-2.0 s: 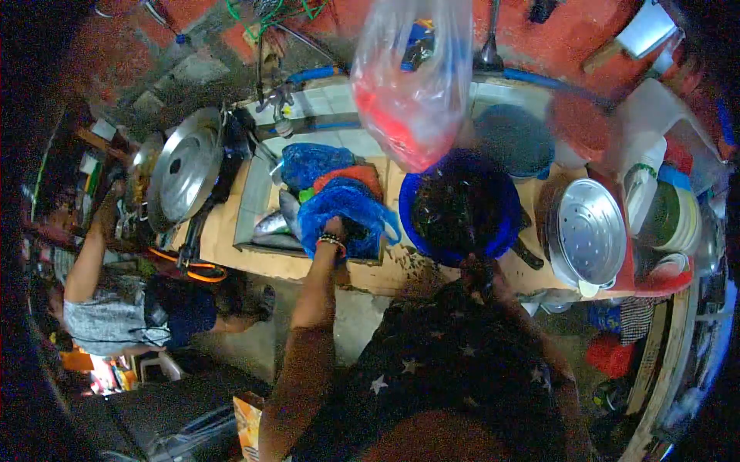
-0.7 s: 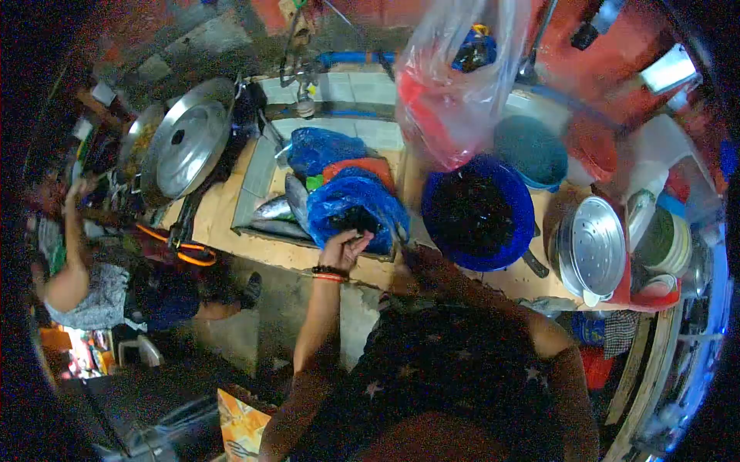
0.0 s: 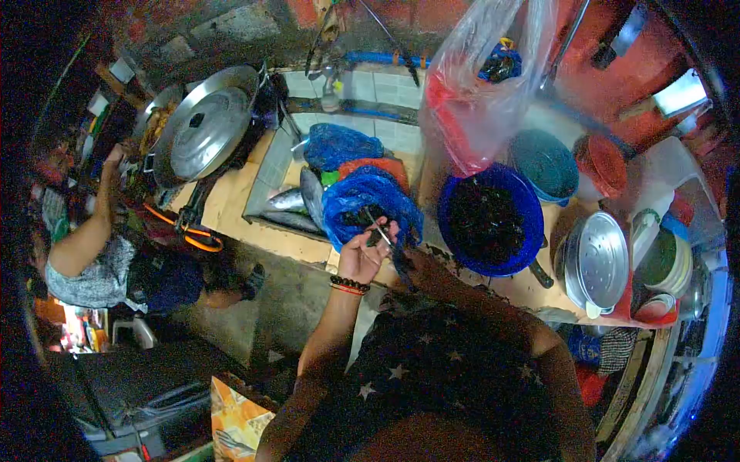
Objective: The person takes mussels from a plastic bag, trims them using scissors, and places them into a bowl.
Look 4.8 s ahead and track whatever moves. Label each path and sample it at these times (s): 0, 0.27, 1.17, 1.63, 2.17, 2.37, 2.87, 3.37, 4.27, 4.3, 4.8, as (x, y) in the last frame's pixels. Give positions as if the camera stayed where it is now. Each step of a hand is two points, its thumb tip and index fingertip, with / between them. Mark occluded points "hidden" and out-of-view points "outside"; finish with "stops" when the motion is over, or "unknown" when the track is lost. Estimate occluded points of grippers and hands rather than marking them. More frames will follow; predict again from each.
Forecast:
scissors with dark handles: (391, 246) (388, 249) (377, 257) (402, 235) (541, 274) (533, 280) (517, 275) stops
left hand: (368, 233)/(383, 220) (370, 234)/(384, 221) (362, 225)/(371, 213) (367, 221)/(375, 219) (392, 203)/(395, 199) (372, 225)/(370, 215) (382, 231)/(380, 214) (384, 247)/(379, 222) (381, 233)/(378, 227) (381, 232)/(378, 226) (368, 214)/(369, 213)
right hand: (400, 265)/(402, 259) (401, 266)/(397, 262) (386, 260)/(391, 245) (415, 257)/(420, 251) (530, 280)/(530, 272) (530, 288)/(525, 280) (518, 282)/(521, 272) (521, 281)/(519, 270) (509, 280)/(517, 272) stops

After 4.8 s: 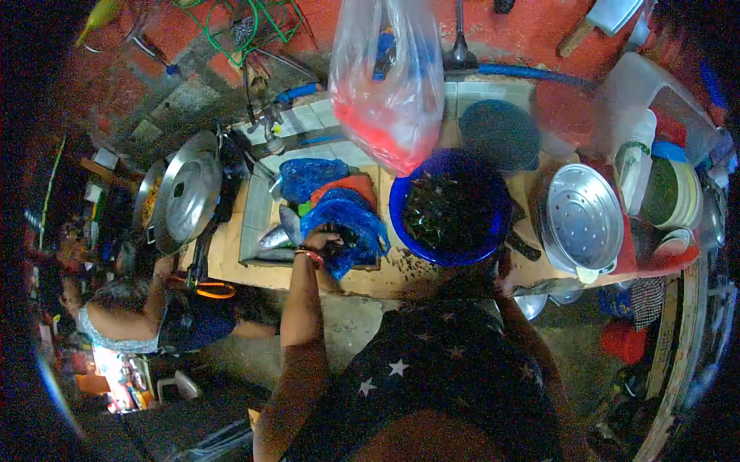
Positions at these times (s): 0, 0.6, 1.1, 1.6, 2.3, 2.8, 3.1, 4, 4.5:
handful of mussels: (332, 245) (395, 201) hidden hidden hidden hidden hidden hidden hidden
left hand: (336, 234)/(338, 232) (387, 183)/(400, 185) (405, 188)/(407, 182) (405, 206)/(409, 201) (358, 178)/(358, 171) (444, 246)/(434, 237) (434, 222)/(427, 221) (410, 193)/(412, 181) (338, 225)/(330, 210)
right hand: (501, 261)/(506, 247) (506, 261)/(501, 250) (490, 263)/(496, 249) (500, 262)/(497, 252) (494, 263)/(494, 252) (488, 263)/(496, 250) (485, 262)/(492, 249) (489, 263)/(489, 251) (505, 262)/(502, 253)

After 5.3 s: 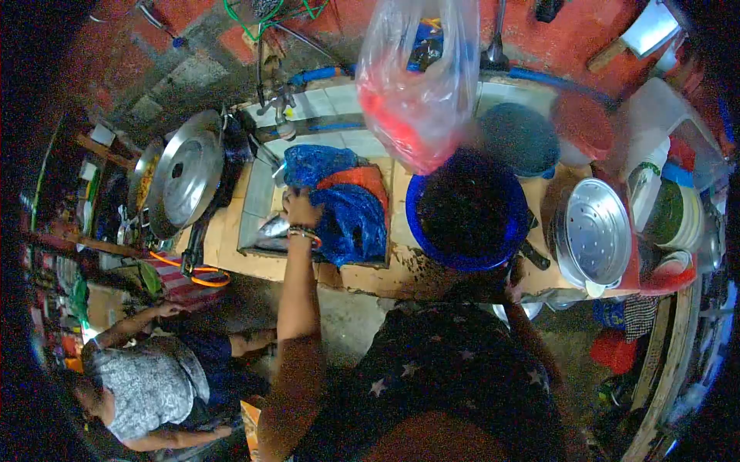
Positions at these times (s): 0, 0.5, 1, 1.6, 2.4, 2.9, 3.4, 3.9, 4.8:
scissors with dark handles: (510, 266) (511, 267) (512, 266) (513, 269) (514, 261) (508, 271) (478, 245) (481, 252) (522, 239)
dark mussel: hidden hidden hidden hidden hidden (377, 220) (451, 196) (452, 206) hidden
left hand: (321, 203)/(308, 190) (386, 222)/(385, 203) (346, 223)/(348, 221) (344, 220)/(347, 224) (343, 221)/(346, 226) (381, 212)/(382, 213) (461, 192)/(457, 188) (458, 204)/(457, 199) (474, 216)/(483, 209)
right hand: (512, 270)/(520, 257) (509, 262)/(515, 249) (508, 267)/(517, 253) (508, 265)/(514, 251) (509, 262)/(513, 252) (502, 270)/(511, 254) (490, 255)/(469, 273) (492, 260)/(470, 278) (527, 249)/(508, 257)

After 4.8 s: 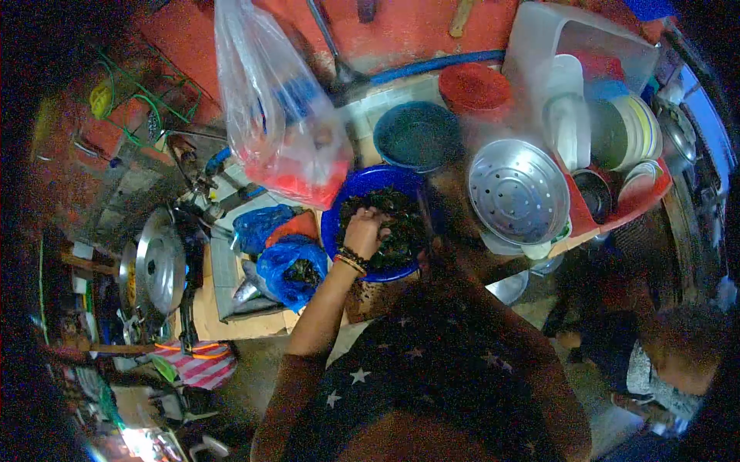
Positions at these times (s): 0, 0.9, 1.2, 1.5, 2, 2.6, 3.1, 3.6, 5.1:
scissors with dark handles: (429, 233) (389, 262) (393, 262) (398, 263) (415, 258) (421, 254) (415, 256) (420, 253) (409, 255)
left hand: (381, 229)/(387, 220) (358, 228)/(359, 224) (364, 233)/(366, 229) (357, 229)/(356, 229) (342, 219)/(339, 212) (381, 212)/(379, 207) (381, 218)/(377, 207) (378, 199)/(379, 195) (389, 223)/(388, 218)
right hand: (436, 241)/(423, 255) (397, 268)/(383, 288) (398, 270)/(387, 286) (402, 272)/(399, 281) (422, 256)/(411, 281) (432, 257)/(416, 280) (422, 259)/(410, 284) (429, 255)/(414, 280) (426, 254)/(409, 271)

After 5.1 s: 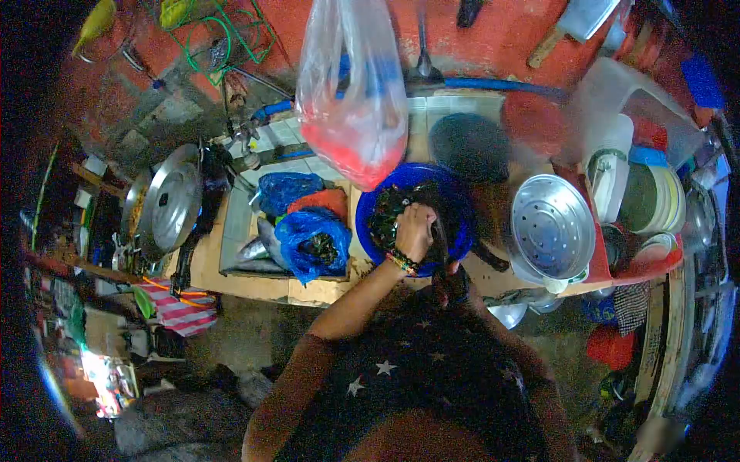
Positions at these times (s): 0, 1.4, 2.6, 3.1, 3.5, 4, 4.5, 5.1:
scissors with dark handles: (443, 256) (447, 253) (448, 255) (429, 254) (431, 253) (443, 251) (448, 248) (479, 253)
handful of mussels: hidden hidden hidden hidden (307, 252) (287, 274) (367, 223) hidden
left hand: (428, 221)/(429, 216) (324, 229)/(318, 232) (342, 237)/(332, 236) (332, 238)/(324, 237) (308, 241)/(309, 240) (292, 267)/(296, 271) (384, 217)/(384, 204) (367, 191)/(370, 193)
right hand: (460, 260)/(437, 272) (458, 265)/(441, 267) (462, 262)/(439, 278) (442, 264)/(421, 287) (441, 263)/(420, 280) (454, 255)/(430, 273) (456, 256)/(432, 272) (486, 259)/(460, 271)

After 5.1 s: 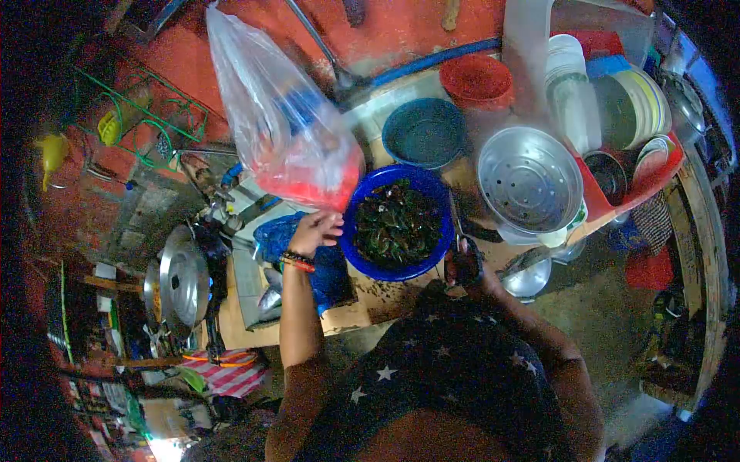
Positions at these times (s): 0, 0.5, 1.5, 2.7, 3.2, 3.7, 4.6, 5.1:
scissors with dark handles: (459, 236) (441, 238) (436, 243) (431, 242) (416, 249) (401, 253) stops
blue plastic bag of mussels: (324, 270) (322, 270) (248, 298) (312, 275) (323, 270) stops
left hand: (334, 216)/(339, 215) (311, 248)/(300, 243) (217, 135)/(208, 133) (287, 267)/(273, 266) (343, 283)/(335, 279) (345, 285)/(338, 283) (329, 276)/(326, 275) (294, 271)/(295, 269)
right hand: (467, 239)/(447, 258) (447, 243)/(437, 270) (446, 244)/(434, 265) (426, 276)/(432, 264) (424, 254)/(418, 272) (398, 307)/(411, 289) (407, 263)/(402, 289) (408, 256)/(404, 280)

